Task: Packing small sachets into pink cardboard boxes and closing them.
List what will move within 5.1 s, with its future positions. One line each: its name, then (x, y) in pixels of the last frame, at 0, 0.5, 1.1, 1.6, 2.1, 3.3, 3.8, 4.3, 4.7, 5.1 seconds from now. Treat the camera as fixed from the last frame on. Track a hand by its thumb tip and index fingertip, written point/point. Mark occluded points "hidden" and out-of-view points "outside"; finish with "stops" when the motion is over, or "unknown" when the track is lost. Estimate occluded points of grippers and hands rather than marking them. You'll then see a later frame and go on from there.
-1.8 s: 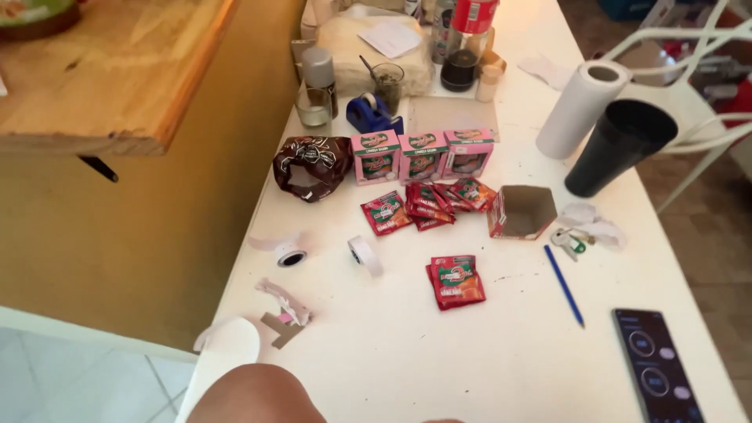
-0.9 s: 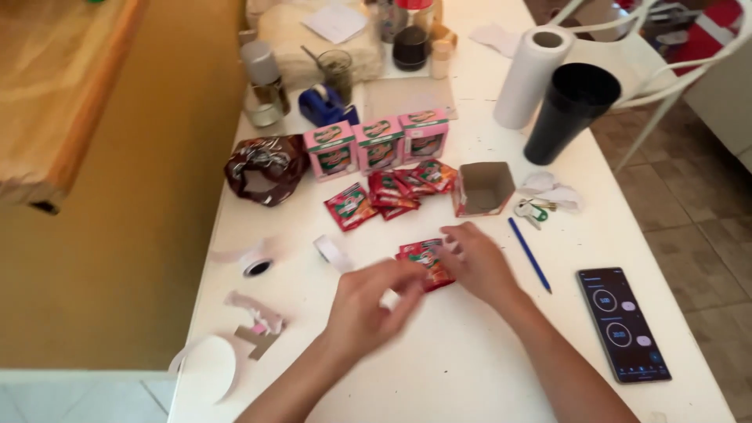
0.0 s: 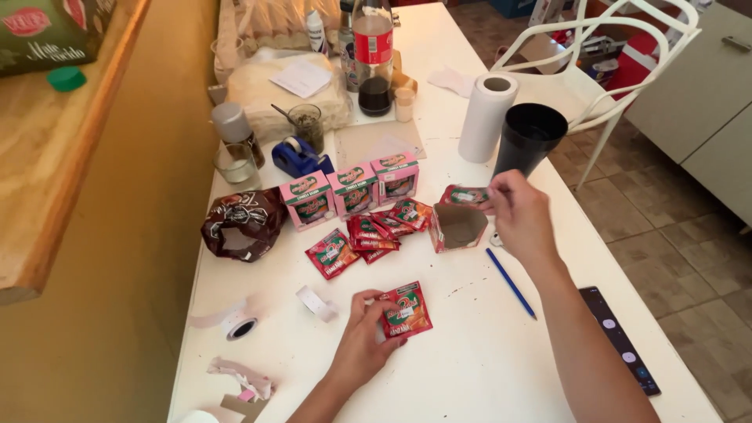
open red cardboard sachet box: (457, 227) (457, 227) (453, 237) (434, 268) (407, 315) (398, 327) (388, 333) (381, 325) (386, 317) (386, 313)
red sachet: (466, 196) (452, 215) (447, 223) (430, 258) hidden hidden hidden hidden hidden hidden
red sachet: (404, 311) (406, 311) (406, 312) (435, 300) (405, 316) (393, 319) (383, 325) (380, 318) (384, 312) (384, 308)
red sachet: (411, 213) (411, 213) (411, 213) (411, 213) (411, 213) (411, 213) (411, 213) (411, 213) (406, 217) (439, 219)
left hand: (402, 343)/(397, 313) (400, 337)/(400, 312) (400, 338)/(398, 314) (416, 309)/(422, 302) (390, 321)/(380, 331) (404, 363)/(380, 281) (374, 348)/(364, 300) (381, 343)/(369, 318) (401, 351)/(373, 310) (399, 351)/(374, 302)
right hand: (495, 192)/(491, 196) (466, 205)/(460, 207) (459, 224)/(456, 212) (435, 255)/(444, 249) (402, 295)/(398, 299) (402, 313)/(389, 293) (389, 312)/(387, 299) (426, 219)/(421, 209) (411, 228)/(418, 202) (442, 222)/(439, 195)

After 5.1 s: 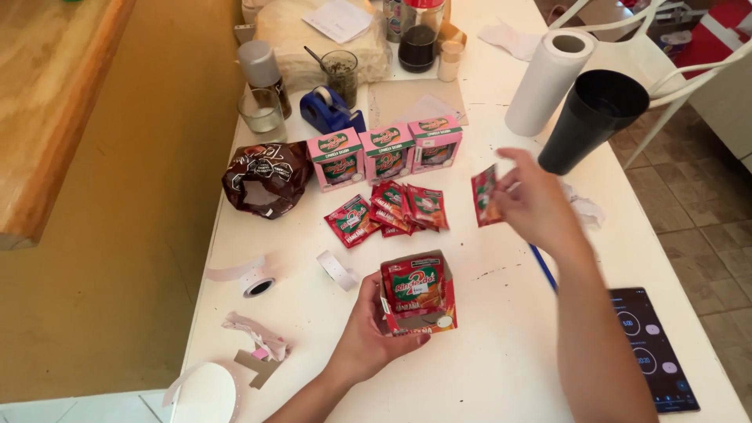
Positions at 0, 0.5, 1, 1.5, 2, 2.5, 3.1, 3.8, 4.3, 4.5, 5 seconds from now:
red sachet: (486, 196) (412, 276) (420, 293) (421, 297) (421, 304) hidden hidden hidden hidden hidden hidden
red sachet: (427, 208) (427, 208) (427, 208) (439, 213) (443, 255) (421, 299) (417, 293) hidden hidden hidden hidden
red sachet: hidden hidden hidden (420, 207) (420, 207) (420, 207) (434, 209) (416, 302) (418, 304) (426, 308) (427, 311)
red sachet: hidden hidden hidden hidden hidden hidden (409, 193) (409, 193) (409, 193) (409, 193) (424, 208)
right hand: (488, 200)/(488, 168) (427, 275)/(420, 235) (430, 236)/(425, 233) (433, 216)/(437, 187) (460, 214)/(456, 216) (420, 255)/(419, 259) (433, 205)/(435, 187) (411, 289)/(412, 289) (419, 210)/(410, 212) (418, 204)/(414, 183) (431, 203)/(438, 194)

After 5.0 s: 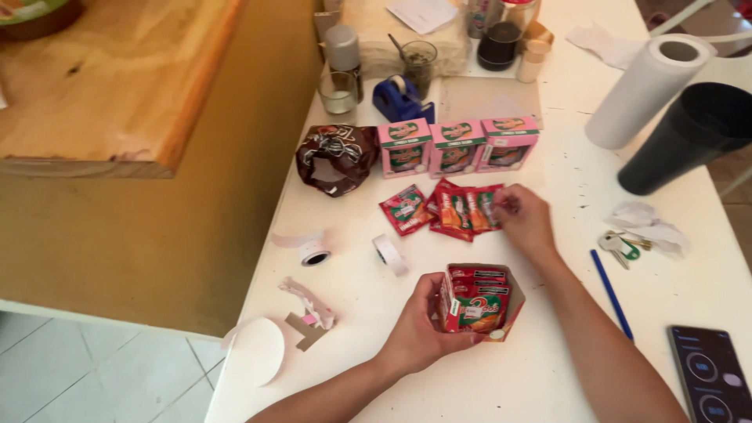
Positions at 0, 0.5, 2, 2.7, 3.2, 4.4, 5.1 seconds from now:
open red cardboard sachet box: (482, 302) (472, 300) (472, 308) (465, 304) (466, 299) (468, 300) (461, 297)
red sachet: (489, 208) (495, 261) (484, 307) (475, 310) (482, 305) hidden hidden
red sachet: (459, 209) (459, 209) (459, 209) (460, 205) (453, 212) (471, 286) (470, 304)
left hand: (480, 339)/(457, 284) (480, 332)/(455, 280) (470, 349)/(466, 291) (455, 350)/(458, 285) (455, 328)/(457, 275) (455, 320)/(457, 277) (463, 329)/(452, 277)
right hand: (490, 206)/(499, 198) (485, 256)/(487, 254) (468, 313)/(449, 290) (451, 224)/(485, 194) (461, 214)/(473, 204) (484, 265)/(480, 263) (456, 300)/(471, 302)

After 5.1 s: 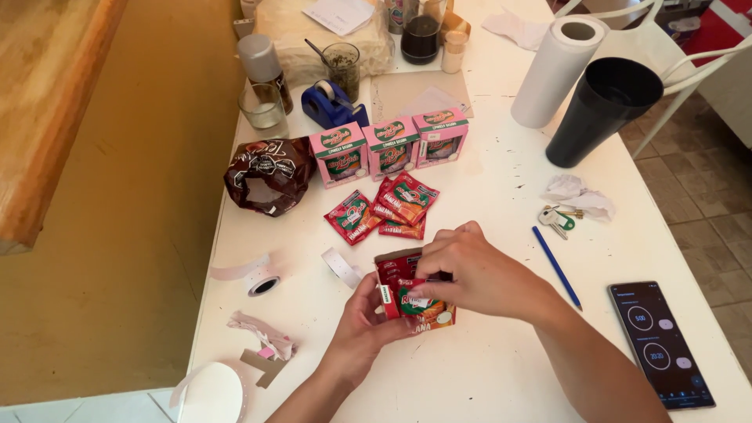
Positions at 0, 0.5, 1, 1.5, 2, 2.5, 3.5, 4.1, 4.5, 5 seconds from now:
open red cardboard sachet box: (416, 294) (429, 303) (423, 304) (425, 303) (427, 306) (424, 304) (424, 303) (425, 307) (430, 307) (431, 305)
red sachet: (409, 197) (409, 197) (407, 194) (428, 200) (420, 287) (417, 290) hidden hidden hidden hidden
left hand: (421, 325)/(405, 275) (419, 334)/(410, 288) (434, 337)/(411, 283) (424, 327)/(411, 294) (428, 324)/(401, 302) (428, 318)/(404, 304) (424, 320)/(408, 286) (429, 324)/(409, 294) (426, 338)/(403, 298) (426, 339)/(416, 298)
right hand: (411, 298)/(426, 297) (426, 237)/(418, 237) (404, 205)/(428, 175) (447, 199)/(450, 197) (470, 281)/(448, 281) (436, 294)/(435, 291) (422, 316)/(417, 295) (434, 328)/(418, 298) (432, 317)/(421, 278) (402, 209)/(409, 187)

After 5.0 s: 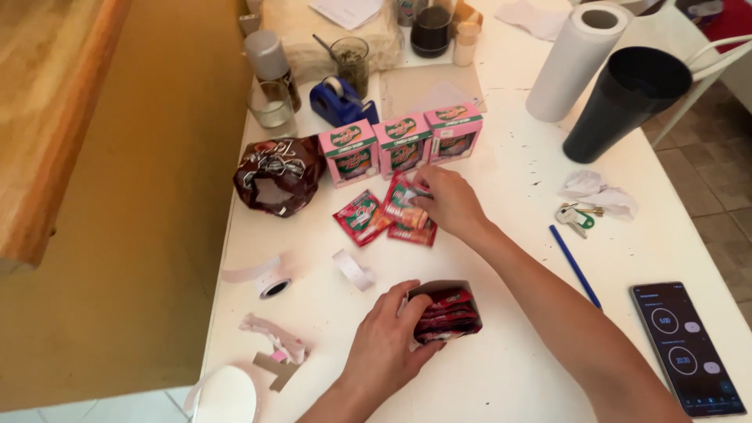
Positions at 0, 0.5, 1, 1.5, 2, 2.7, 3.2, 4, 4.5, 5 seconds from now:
open red cardboard sachet box: (444, 311) (444, 314) (440, 311) (442, 309) (442, 310) (453, 314) (454, 305) (455, 309) (460, 311) (453, 314)
red sachet: (407, 202) (448, 292) (430, 296) (427, 291) hidden hidden hidden hidden hidden hidden
left hand: (439, 347)/(428, 304) (441, 347)/(428, 299) (454, 335)/(435, 312) (429, 316)/(430, 309) (427, 325)/(423, 323) (434, 309)/(435, 309) (423, 312)/(434, 319) (421, 317)/(436, 329) (468, 341)/(443, 306) (463, 351)/(441, 308)
right hand: (412, 211)/(419, 188) (476, 283)/(480, 289) (453, 300)/(448, 295) (444, 293)/(451, 296) (443, 286)/(455, 297) (447, 289)/(452, 301) (456, 283)/(471, 299) (462, 292)/(469, 307) (461, 291)/(459, 296) (465, 347)/(460, 300)

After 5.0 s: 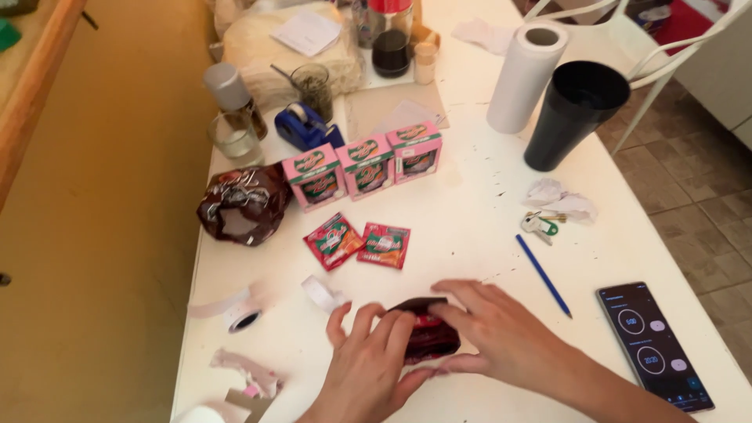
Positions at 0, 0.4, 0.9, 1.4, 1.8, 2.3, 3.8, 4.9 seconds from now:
open red cardboard sachet box: (424, 329) (427, 321) (425, 320) (426, 321) (425, 321) (428, 324) (428, 319) (439, 326)
red sachet: (384, 246) (384, 246) (384, 246) (384, 246) (413, 244) (445, 361) (424, 354) (431, 307)
left hand: (436, 366)/(411, 324) (426, 357)/(408, 321) (426, 351)/(412, 296) (424, 358)/(410, 302) (420, 349)/(409, 314) (427, 341)/(419, 275) (433, 351)/(408, 287) (438, 347)/(419, 315)
right hand: (439, 361)/(432, 314) (437, 356)/(436, 314) (431, 346)/(428, 306) (382, 246)/(390, 225) (416, 252)/(430, 246) (457, 338)/(454, 341) (430, 339)/(427, 338) (452, 295)/(444, 298)

